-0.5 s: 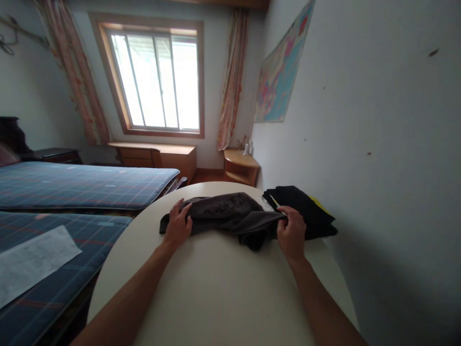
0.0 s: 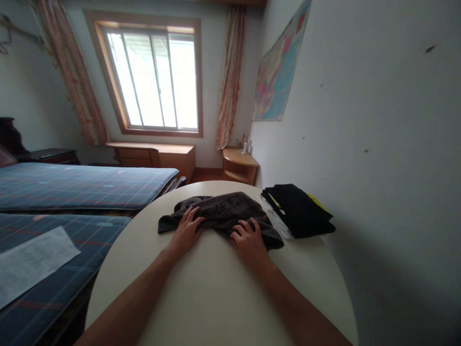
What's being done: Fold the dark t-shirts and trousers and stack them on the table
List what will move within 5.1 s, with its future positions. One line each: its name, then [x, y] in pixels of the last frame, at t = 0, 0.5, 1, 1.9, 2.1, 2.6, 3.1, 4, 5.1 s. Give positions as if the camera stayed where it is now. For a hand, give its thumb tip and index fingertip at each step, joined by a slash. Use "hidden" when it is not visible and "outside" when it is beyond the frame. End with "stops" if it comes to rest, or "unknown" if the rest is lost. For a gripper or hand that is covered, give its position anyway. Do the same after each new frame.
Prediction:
dark grey printed t-shirt: [222, 213] [221, 218] [224, 221] [223, 220] [219, 219] [219, 207] [219, 195] [223, 192] [219, 250]
left hand: [200, 227]/[206, 220] [192, 215]/[195, 210] [234, 259]/[235, 253] [176, 206]/[177, 204] [178, 213]/[180, 211] [198, 213]/[198, 209] [200, 199]/[200, 196] [179, 190]/[186, 181] [169, 270]/[169, 277]
right hand: [232, 238]/[229, 237] [262, 219]/[260, 216] [269, 214]/[268, 213] [258, 232]/[254, 227] [248, 247]/[245, 224] [238, 226]/[237, 212] [243, 205]/[238, 201] [269, 199]/[263, 193] outside/[285, 343]

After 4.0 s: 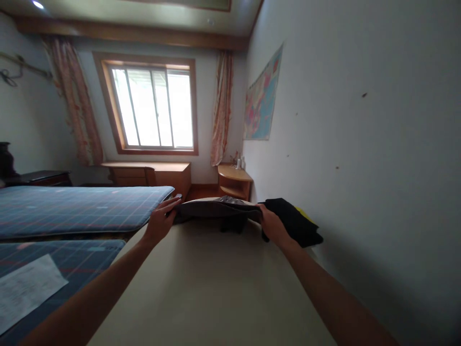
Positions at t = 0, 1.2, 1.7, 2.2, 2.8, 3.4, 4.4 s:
dark grey printed t-shirt: [218, 210] [215, 267] [212, 264] [210, 269] [209, 269] [208, 272] [203, 292]
left hand: [177, 210]/[183, 201] [167, 290]/[166, 300] [164, 279]/[166, 261] [203, 256]/[197, 239] [207, 258]/[201, 242] unknown
right hand: [259, 213]/[254, 208] outside unknown

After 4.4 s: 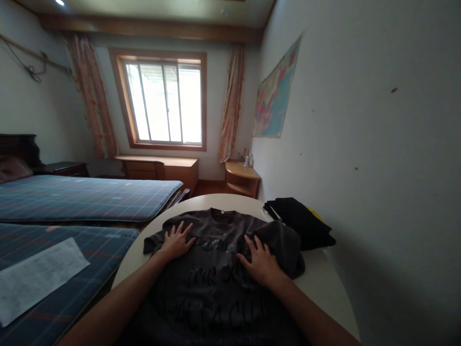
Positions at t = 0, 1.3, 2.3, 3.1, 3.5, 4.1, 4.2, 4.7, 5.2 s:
dark grey printed t-shirt: [212, 284] [208, 275] [209, 272] [207, 290] [208, 281] [206, 276] stops
left hand: [195, 238]/[192, 225] [223, 248]/[220, 236] [202, 244]/[199, 234] [206, 259]/[198, 246] [217, 245]/[210, 232] [216, 247]/[212, 231] [217, 247]/[214, 231] [220, 246]/[216, 233] [220, 246]/[218, 234]
right hand: [239, 254]/[246, 237] [246, 251]/[250, 238] [246, 247]/[248, 239] [244, 270]/[250, 250] [242, 262]/[250, 245] [252, 231]/[264, 220] [255, 231]/[268, 222] [254, 229]/[256, 232] [253, 232]/[257, 222]

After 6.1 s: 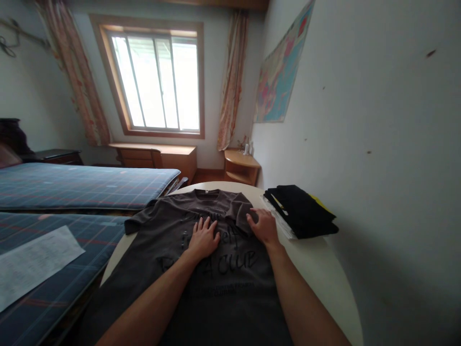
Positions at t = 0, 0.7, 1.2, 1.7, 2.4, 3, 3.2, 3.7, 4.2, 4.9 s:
dark grey printed t-shirt: [202, 263] [202, 264] [201, 262] [201, 260] [200, 253] [200, 255] [200, 255] [201, 256] [204, 261] [204, 261]
left hand: [218, 234]/[216, 222] [231, 226]/[234, 222] [222, 217]/[219, 206] [223, 222]/[219, 209] [226, 222]/[222, 207] [229, 224]/[226, 212] [225, 223]/[220, 212] [222, 223]/[220, 211] [241, 240]/[245, 229] [245, 245]/[250, 230]
right hand: [249, 214]/[251, 208] [249, 218]/[243, 211] [238, 233]/[238, 218] [247, 214]/[245, 210] [244, 193]/[241, 191] [231, 201]/[235, 197] [234, 200]/[237, 196] [230, 222]/[238, 206] [256, 231]/[253, 220] [263, 230]/[259, 218]

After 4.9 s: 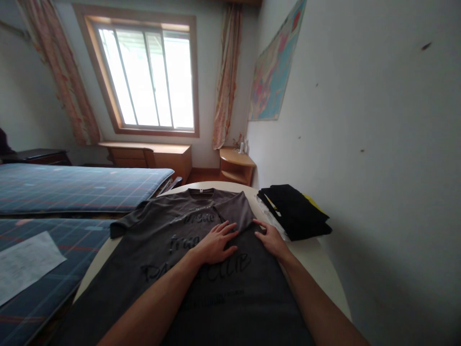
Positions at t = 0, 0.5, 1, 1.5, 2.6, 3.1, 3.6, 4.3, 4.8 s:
dark grey printed t-shirt: [193, 267] [189, 266] [189, 266] [185, 266] [184, 262] [181, 260] [182, 260] [182, 259] [181, 256]
left hand: [236, 250]/[241, 233] [227, 228]/[232, 215] [231, 230]/[234, 224] [215, 216]/[218, 219] [216, 227]/[219, 218] [211, 224]/[213, 214] [213, 227]/[217, 218] [210, 226]/[212, 218] [210, 228]/[213, 218]
right hand: [256, 232]/[252, 219] [238, 248]/[229, 228] [245, 276]/[246, 261] [239, 302]/[219, 261] [230, 204]/[231, 199] [222, 198]/[219, 188] [216, 202]/[218, 196] [214, 198]/[216, 196] [226, 192]/[225, 187]

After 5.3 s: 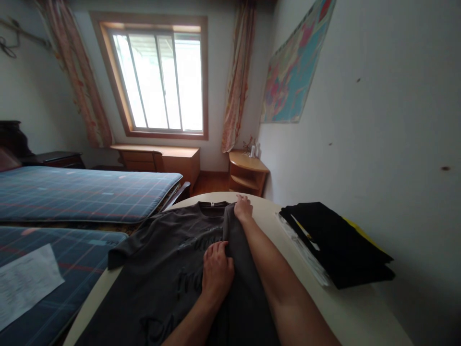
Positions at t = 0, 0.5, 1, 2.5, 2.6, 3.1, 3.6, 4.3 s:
dark grey printed t-shirt: [189, 288] [187, 297] [190, 302] [232, 302] [235, 311] [235, 336] [234, 326] [234, 311]
left hand: [226, 259]/[228, 244] [222, 256]/[226, 244] [211, 244]/[213, 235] [217, 262]/[215, 246] [223, 268]/[226, 252] [253, 320]/[258, 282] outside outside
right hand: [239, 201]/[237, 195] [233, 228]/[228, 222] [223, 255]/[225, 238] [283, 291]/[286, 292] [297, 316]/[304, 326] outside [300, 342]/[288, 325] [270, 271]/[266, 270]

